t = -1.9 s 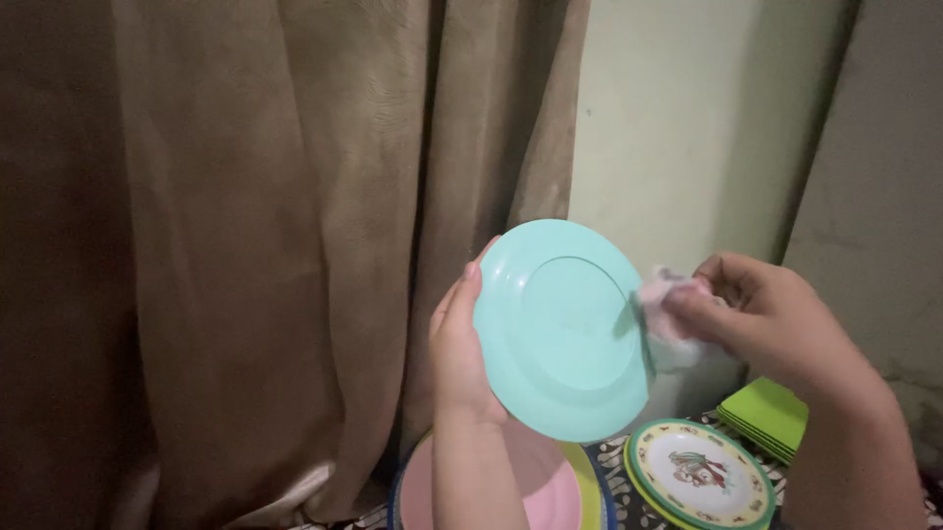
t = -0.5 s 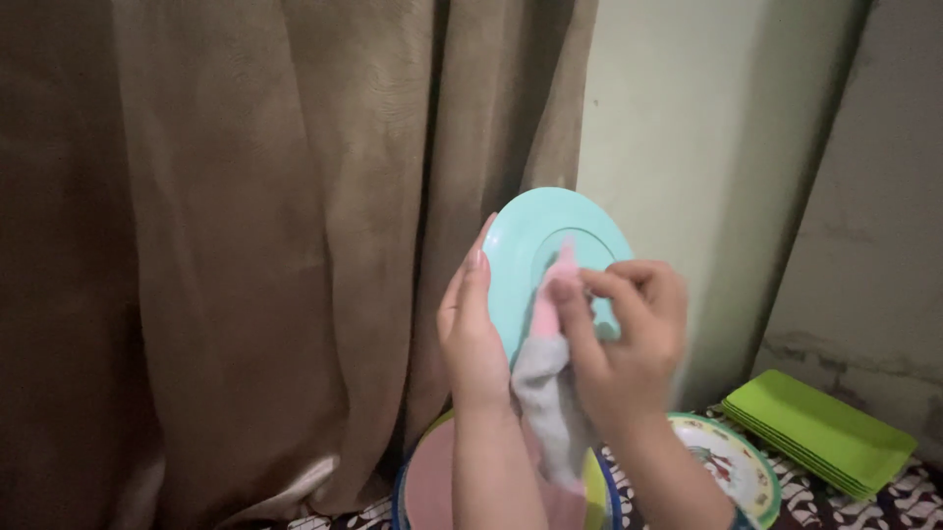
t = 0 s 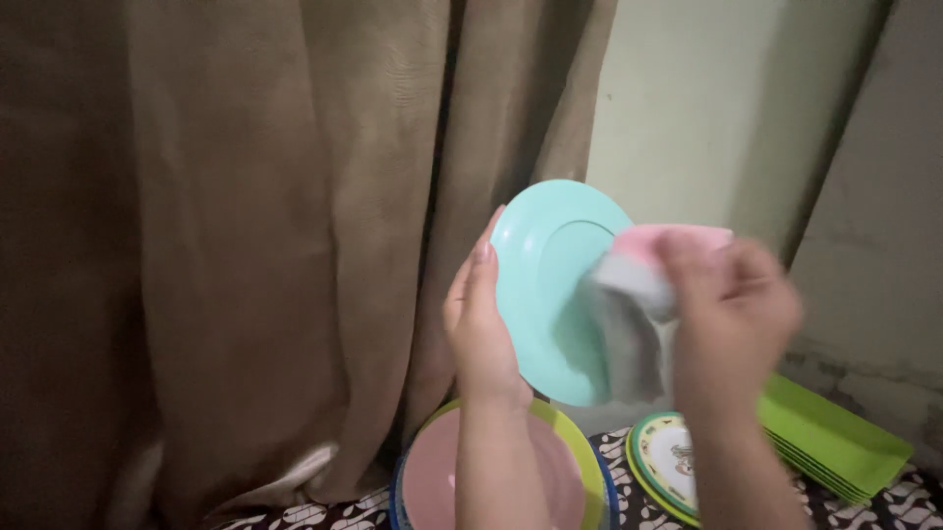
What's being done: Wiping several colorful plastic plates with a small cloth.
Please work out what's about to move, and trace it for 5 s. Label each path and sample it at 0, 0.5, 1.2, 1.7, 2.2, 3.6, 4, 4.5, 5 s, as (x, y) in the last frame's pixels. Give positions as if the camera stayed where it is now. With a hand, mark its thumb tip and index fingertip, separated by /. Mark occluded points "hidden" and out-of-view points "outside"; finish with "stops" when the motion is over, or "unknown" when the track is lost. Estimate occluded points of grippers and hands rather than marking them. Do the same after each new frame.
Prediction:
turquoise plastic plate: (569, 291) (541, 274) (582, 328) (588, 317) (570, 274) (577, 307) (568, 348) (576, 344) (577, 321)
small grey and pink cloth: (641, 294) (527, 256) (612, 211) (648, 209) (544, 235) (695, 287) (559, 360) (528, 266) (638, 230)
left hand: (484, 253)/(505, 216) (453, 256)/(477, 210) (556, 263)/(577, 246) (519, 253)/(546, 228) (505, 252)/(516, 208) (447, 250)/(509, 265) (474, 296)/(506, 284) (500, 299)/(534, 260) (511, 294)/(534, 221)
right hand: (682, 243)/(686, 273) (508, 328)/(523, 243) (612, 249)/(620, 197) (657, 227)/(650, 195) (554, 298)/(553, 238) (703, 322)/(677, 293) (579, 359)/(541, 334) (528, 288)/(541, 231) (643, 244)/(666, 201)

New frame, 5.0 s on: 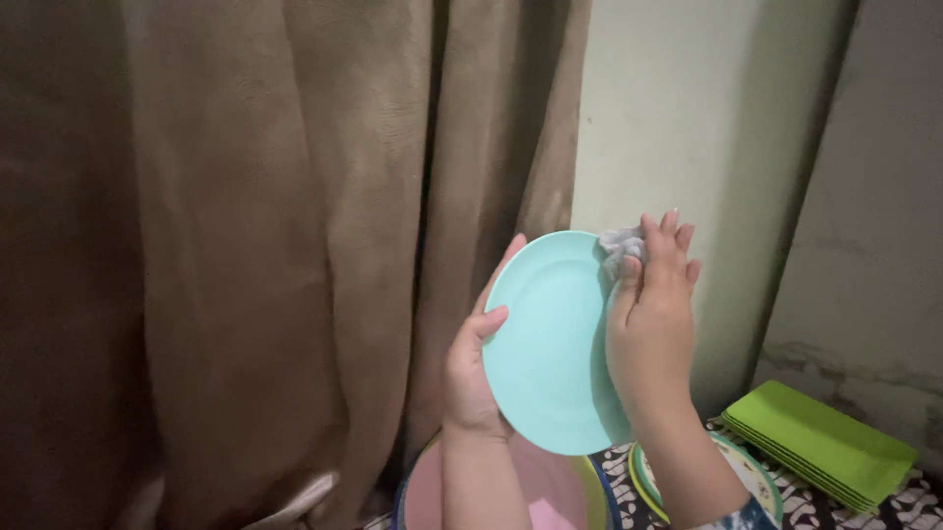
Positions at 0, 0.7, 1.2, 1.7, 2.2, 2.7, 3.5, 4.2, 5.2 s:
turquoise plastic plate: (567, 342) (554, 309) (528, 313) (566, 316) (550, 347) (618, 339) (881, 464) outside outside
small grey and pink cloth: (623, 250) (510, 308) (540, 320) (525, 274) (614, 291) (770, 307) outside outside outside
left hand: (501, 318)/(522, 246) (455, 288)/(474, 229) (421, 291)/(446, 233) (491, 280)/(510, 223) (451, 290)/(491, 238) (500, 287)/(534, 243) (746, 380)/(762, 387) (744, 511)/(737, 528) (688, 472)/(642, 490)
right hand: (629, 263)/(649, 221) (507, 384)/(468, 342) (523, 392)/(513, 307) (504, 335)/(512, 255) (605, 346)/(600, 276) (808, 231)/(768, 275) outside outside outside

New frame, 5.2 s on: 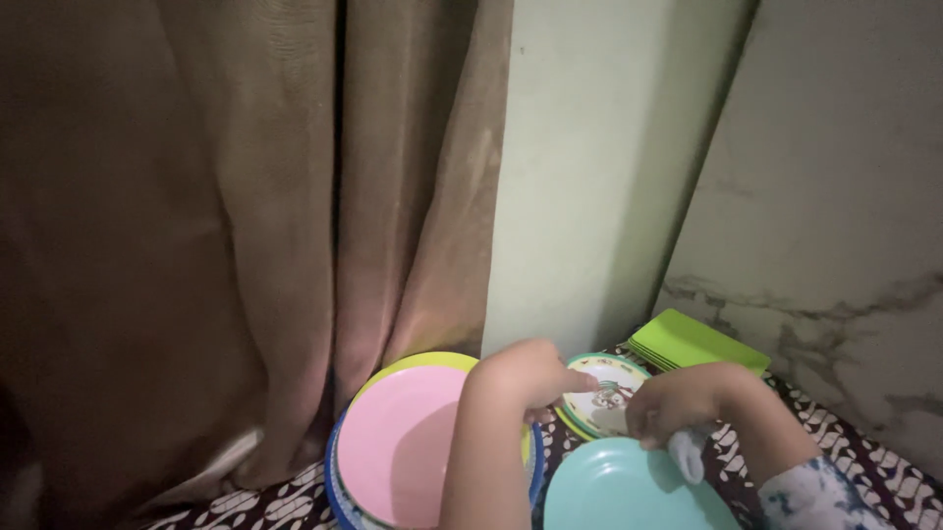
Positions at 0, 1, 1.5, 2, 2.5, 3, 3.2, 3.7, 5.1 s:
turquoise plastic plate: (637, 501) (585, 502) stops
pink plastic plate: (417, 446) (417, 446) (417, 446) (420, 444) (406, 430) (561, 298) (585, 287) (560, 271) (600, 295)
small grey and pink cloth: (688, 450) (625, 401) (611, 403) (617, 405) (610, 361) (604, 253) (599, 229) (541, 282) (618, 208)
left hand: (590, 388)/(550, 408) (387, 387)/(364, 397) (365, 388)/(343, 392) (357, 380)/(342, 383) (355, 378)/(349, 378) (478, 247)/(483, 246) (515, 246)/(521, 245) (462, 238)/(475, 239) (546, 238)/(570, 265)
right hand: (658, 447)/(644, 445) (600, 382)/(581, 375) (583, 380)/(569, 376) (585, 381)/(571, 376) (596, 351)/(578, 332) (615, 269)/(589, 236) (581, 281)/(563, 237) (579, 318)/(520, 294) (604, 244)/(605, 222)

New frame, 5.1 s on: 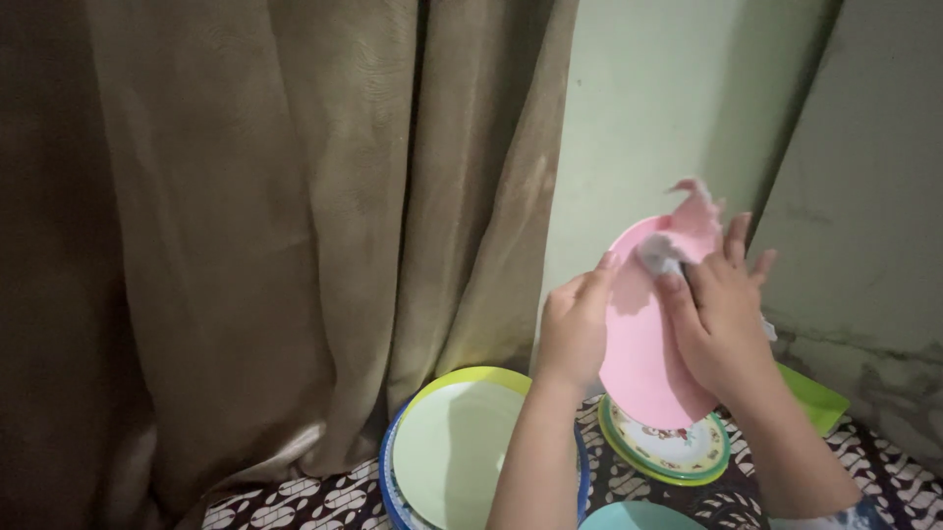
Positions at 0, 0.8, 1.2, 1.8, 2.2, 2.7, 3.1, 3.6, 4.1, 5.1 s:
pink plastic plate: (663, 321) (615, 288) (648, 308) (616, 285) (681, 337) (694, 325) (619, 292) (587, 300) (610, 308) (620, 305)
small grey and pink cloth: (682, 236) (580, 277) (644, 273) (586, 322) (718, 242) (751, 233) (603, 306) (657, 310) (683, 278) (651, 291)
left hand: (608, 262)/(630, 288) (527, 253)/(563, 253) (609, 251)/(613, 318) (524, 245)/(567, 253) (637, 260)/(625, 334) (677, 259)/(671, 337) (534, 250)/(574, 271) (487, 249)/(521, 266) (511, 252)/(527, 277) (515, 252)/(535, 276)
right hand: (667, 270)/(668, 248) (608, 326)/(591, 279) (626, 335)/(612, 327) (575, 370)/(569, 367) (676, 279)/(666, 261) (669, 300)/(687, 252) (601, 368)/(595, 388) (704, 277)/(680, 274) (717, 288)/(734, 238) (639, 298)/(644, 248)

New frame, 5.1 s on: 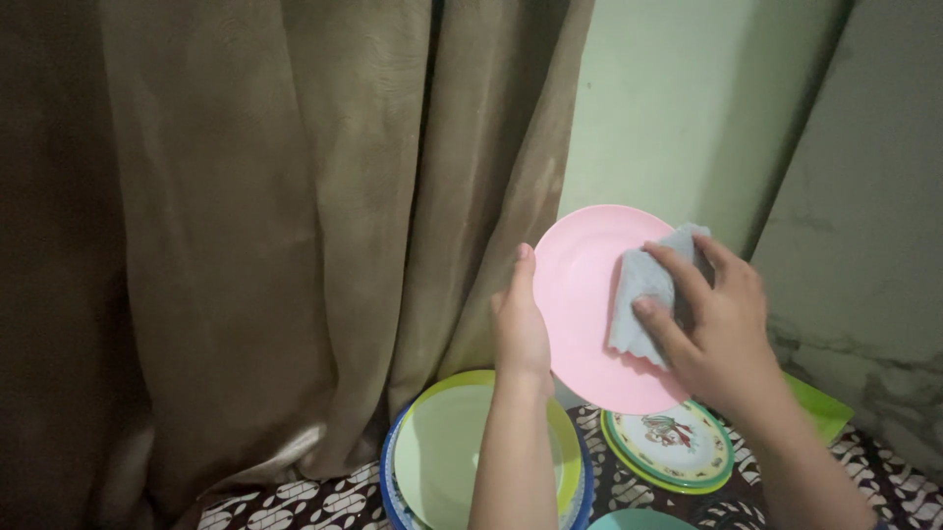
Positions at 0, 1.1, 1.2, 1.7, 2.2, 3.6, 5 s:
pink plastic plate: (622, 308) (657, 346) (657, 345) (657, 353) (641, 332) (625, 308) (620, 302)
small grey and pink cloth: (653, 294) (626, 312) (629, 310) (645, 298) (674, 294) (678, 320) (725, 288)
left hand: (520, 253)/(538, 277) (591, 269)/(614, 321) (588, 268)/(613, 303) (614, 270)/(632, 323) (544, 261)/(562, 290) (523, 263)/(549, 286) (506, 256)/(533, 269)
right hand: (642, 301)/(647, 252) (615, 340)/(617, 297) (631, 330)/(636, 285) (637, 310)/(644, 274) (670, 313)/(665, 290) (678, 360)/(693, 306) (724, 313)/(720, 282)

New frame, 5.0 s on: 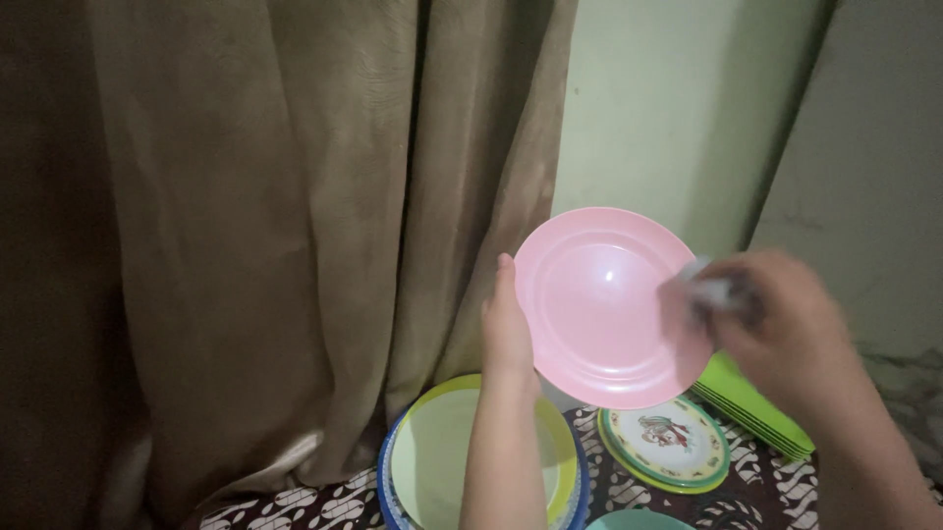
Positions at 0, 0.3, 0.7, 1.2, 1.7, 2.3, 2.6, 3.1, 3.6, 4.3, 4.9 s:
pink plastic plate: (613, 308) (629, 304) (648, 299) (643, 337) (629, 333) (703, 332) (689, 341) (691, 337) (655, 325) (637, 334) (606, 297)
small grey and pink cloth: (715, 291) (741, 278) (781, 297) (771, 345) (754, 358) (707, 288) (788, 261) (731, 272) (635, 361) (708, 281) (626, 320)
left hand: (500, 264)/(528, 276) (522, 259)/(536, 280) (519, 257)/(555, 291) (560, 325)/(579, 336) (545, 291)/(545, 283) (662, 288)/(670, 276) (652, 285)/(666, 280) (666, 290)/(677, 285) (554, 274)/(565, 269) (574, 272)/(588, 270) (517, 270)/(536, 263)
right hand: (715, 316)/(710, 286) (714, 280)/(756, 250) (736, 301)/(753, 261) (743, 368)/(732, 337) (741, 367)/(710, 337) (700, 291)/(714, 264) (781, 259)/(815, 238) (717, 301)/(731, 247) (627, 371)/(600, 350) (708, 287)/(709, 255) (601, 381)/(565, 322)

